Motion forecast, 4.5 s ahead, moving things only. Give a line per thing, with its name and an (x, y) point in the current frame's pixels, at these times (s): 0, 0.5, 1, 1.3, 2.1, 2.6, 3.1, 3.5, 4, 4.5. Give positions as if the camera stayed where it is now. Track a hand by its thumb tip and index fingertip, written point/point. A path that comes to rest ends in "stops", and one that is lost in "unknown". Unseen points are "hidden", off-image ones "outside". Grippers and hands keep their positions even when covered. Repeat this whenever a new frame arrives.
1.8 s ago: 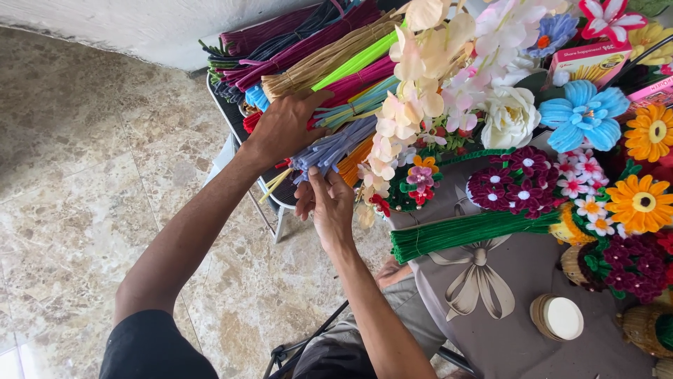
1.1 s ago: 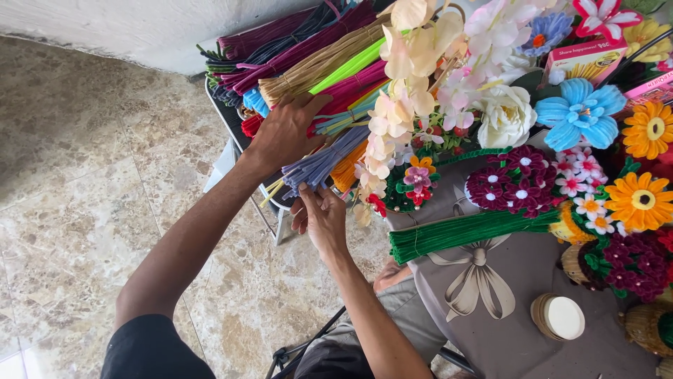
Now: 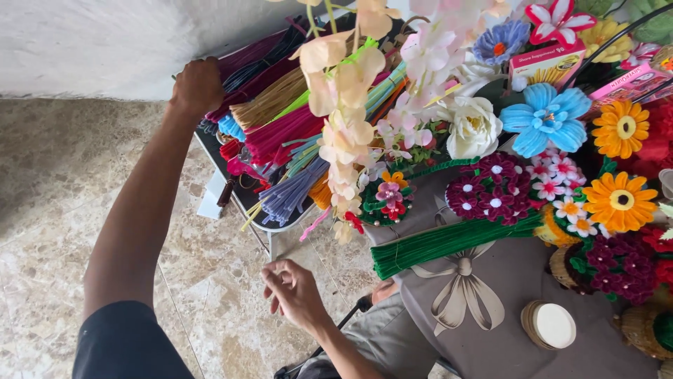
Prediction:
large tied pink pipe cleaner bundle: (252, 53) (252, 53) (252, 53) (244, 60) (244, 61) (239, 60) (236, 64) (235, 62) (232, 63) (217, 67)
left hand: (207, 87)/(213, 77) (206, 71)/(202, 77) (210, 73)/(180, 83) (208, 69)/(181, 86) (207, 74)/(198, 83) (191, 72)/(180, 74) (187, 78)/(185, 87) (215, 87)/(197, 91) (196, 80)/(195, 85) (171, 82)/(175, 90)
right hand: (265, 275)/(263, 274) (263, 288)/(264, 290) (265, 291)/(267, 296) (266, 291)/(269, 296) (271, 292)/(273, 297) (275, 294)/(277, 299) (232, 301)/(240, 285) (219, 208)/(228, 193) (247, 197)/(255, 173) (252, 197)/(261, 180)

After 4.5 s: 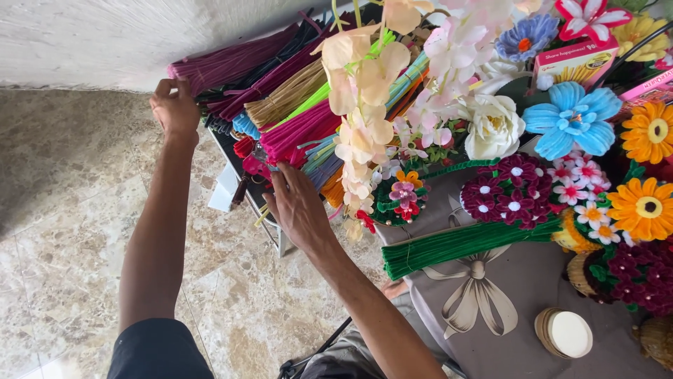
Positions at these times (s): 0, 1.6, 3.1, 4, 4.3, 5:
large tied pink pipe cleaner bundle: (231, 61) (392, 357) (564, 368) (561, 364) (551, 365) (546, 357)
left hand: (185, 75)/(190, 83) (330, 316)/(333, 302) (649, 359)/(635, 354) (649, 377)/(631, 369) outside/(606, 361) (595, 373)/(598, 352)
right hand: (263, 193)/(272, 176) outside/(402, 371) outside outside outside outside/(577, 376)

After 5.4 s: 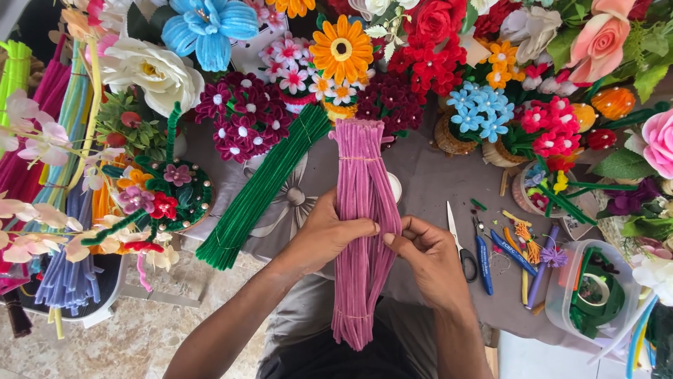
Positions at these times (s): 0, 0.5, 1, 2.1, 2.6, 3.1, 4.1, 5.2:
large tied pink pipe cleaner bundle: (363, 234) (359, 230) (358, 221) (356, 204) (356, 205) (353, 205) (357, 210) (327, 237)
left hand: (378, 224)/(377, 206) (378, 228)/(373, 205) (373, 223)/(368, 200) (370, 206)/(367, 184) (375, 202)/(370, 183) (374, 202)/(368, 184) (375, 203)/(368, 186) (353, 203)/(353, 201)
right hand: (385, 235)/(380, 235) (386, 231)/(387, 232) (383, 233)/(385, 232) (377, 220)/(378, 218) (375, 222)/(380, 221) (376, 219)/(379, 211) (374, 216)/(378, 205) (515, 223)/(497, 261)

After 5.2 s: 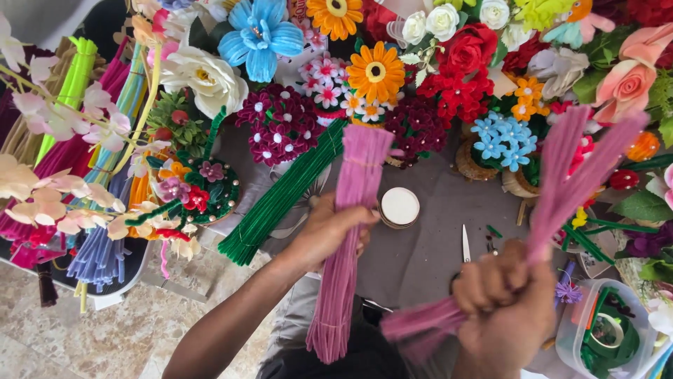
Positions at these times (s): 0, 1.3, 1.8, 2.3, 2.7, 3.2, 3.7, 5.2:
large tied pink pipe cleaner bundle: (346, 242) hidden (60, 90) (60, 90) (60, 90) (60, 90) hidden hidden
small bunch of pink pipe cleaners: (515, 268) (403, 246) (361, 235) (338, 221) (330, 216) (332, 203) stops
single pink pipe cleaner: hidden hidden hidden hidden hidden (354, 246) (432, 279) (500, 252)
small white twine-wrapped pot: (399, 207) (399, 207) (399, 207) (399, 207) (399, 207) (399, 207) (399, 207) (447, 202)
right hand: (531, 245)/(511, 281) (388, 241)/(383, 246) (351, 216)/(357, 221) (337, 193)/(340, 207) (332, 192)/(344, 221) (344, 245)/(375, 268) (445, 232)/(434, 229) (490, 201)/(484, 196)

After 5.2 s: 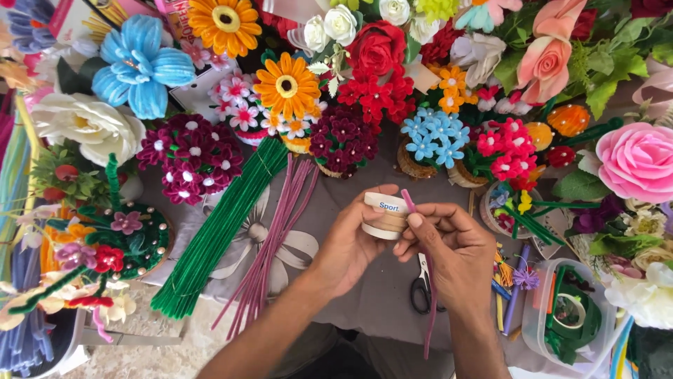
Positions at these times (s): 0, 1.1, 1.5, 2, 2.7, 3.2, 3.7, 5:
single pink pipe cleaner: (431, 272) (434, 278) (417, 262) (407, 257) (405, 260) (402, 262) (392, 262) (390, 275)
small white twine-wrapped pot: (385, 216) (397, 205) (392, 191) (388, 189) (385, 188) (385, 189) (384, 190) (384, 198)
left hand: (379, 211)/(397, 192) (406, 204)/(415, 192) (404, 190)/(406, 171) (396, 184)/(401, 168) (395, 181)/(396, 171) (398, 187)/(399, 171) (395, 184)/(397, 174) (399, 199)/(400, 185)
right hand: (414, 219)/(410, 212) (419, 205)/(420, 206) (412, 190)/(412, 193) (397, 192)/(403, 193) (392, 192)/(394, 197) (390, 196)/(389, 204) (396, 196)/(394, 198) (402, 184)/(394, 178)

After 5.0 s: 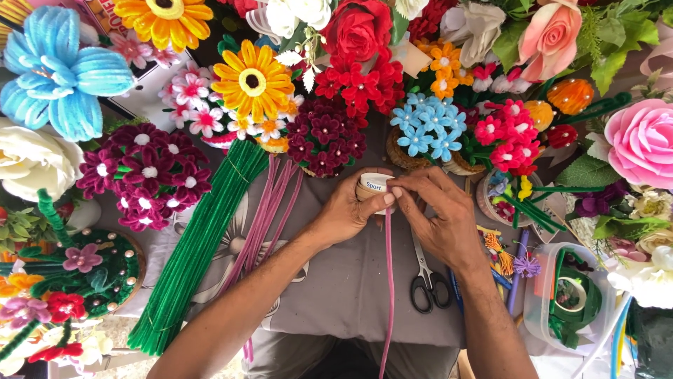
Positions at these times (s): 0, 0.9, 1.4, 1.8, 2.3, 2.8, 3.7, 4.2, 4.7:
single pink pipe cleaner: (390, 284) (390, 286) (400, 271) (405, 215) (435, 217) (466, 218) (468, 218) (467, 213) (466, 208)
small white twine-wrapped pot: (375, 193) (377, 195) (381, 185) (386, 184) (395, 213) (386, 205) stops
blue-handled cutting pliers: (473, 279) (473, 279) (473, 279) (473, 279) (473, 279) (473, 279) (473, 279) (472, 298) (438, 284)
left hand: (393, 196)/(393, 179) (394, 202)/(392, 179) (388, 179)/(393, 159) (390, 180)/(396, 162) (399, 225)/(410, 187) (391, 213)/(396, 184) (392, 211)/(395, 184) (390, 206)/(393, 182) (390, 200)/(395, 181)
right hand: (398, 186)/(388, 181) (396, 191)/(392, 196) (387, 210)/(383, 216) (397, 199)/(393, 211) (407, 233)/(410, 250) (456, 270)/(476, 258) (463, 297)/(496, 261) (489, 286)/(494, 298) (391, 277)/(411, 277)

